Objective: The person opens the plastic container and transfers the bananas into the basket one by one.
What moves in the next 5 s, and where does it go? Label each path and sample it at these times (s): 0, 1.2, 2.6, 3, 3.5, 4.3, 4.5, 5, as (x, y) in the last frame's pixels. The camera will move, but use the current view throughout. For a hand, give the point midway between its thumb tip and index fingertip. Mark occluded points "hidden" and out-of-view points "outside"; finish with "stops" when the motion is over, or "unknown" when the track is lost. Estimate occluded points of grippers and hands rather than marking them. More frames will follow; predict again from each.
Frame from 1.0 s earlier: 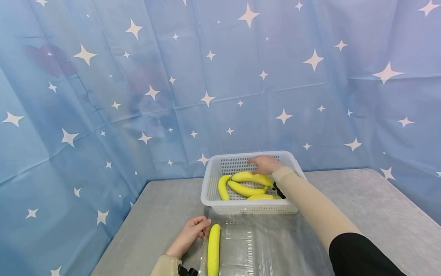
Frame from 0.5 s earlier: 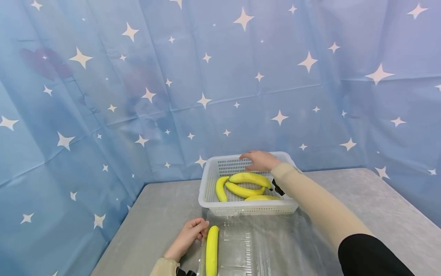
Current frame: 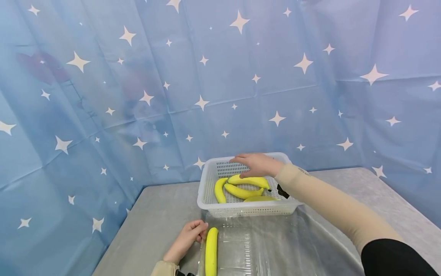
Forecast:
right hand: (240, 170) (225, 245) (219, 255) (218, 255) (217, 258) (216, 256) (218, 256) (218, 250)

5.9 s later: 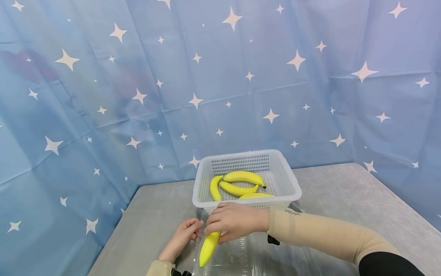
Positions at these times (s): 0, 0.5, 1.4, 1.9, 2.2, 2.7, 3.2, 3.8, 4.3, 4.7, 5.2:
yellow banana: (212, 239) (210, 233) (211, 219) (211, 207) (211, 201) (215, 192) (221, 185) (229, 181) (233, 179) (237, 177) (241, 173)
right hand: (217, 241) (216, 235) (214, 224) (213, 212) (213, 206) (216, 198) (222, 191) (230, 185) (235, 184) (239, 181) (243, 177)

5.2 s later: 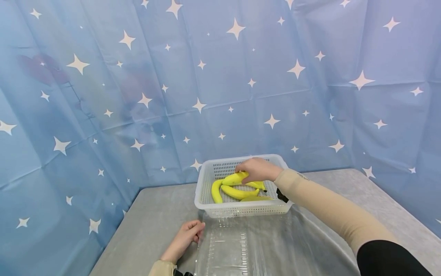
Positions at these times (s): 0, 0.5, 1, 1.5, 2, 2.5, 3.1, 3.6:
yellow banana: (243, 176) (245, 174) (248, 176) (252, 184) (253, 186) stops
right hand: (244, 180) (245, 176) (247, 178) (251, 184) (253, 188) (255, 183) (258, 175) (268, 168)

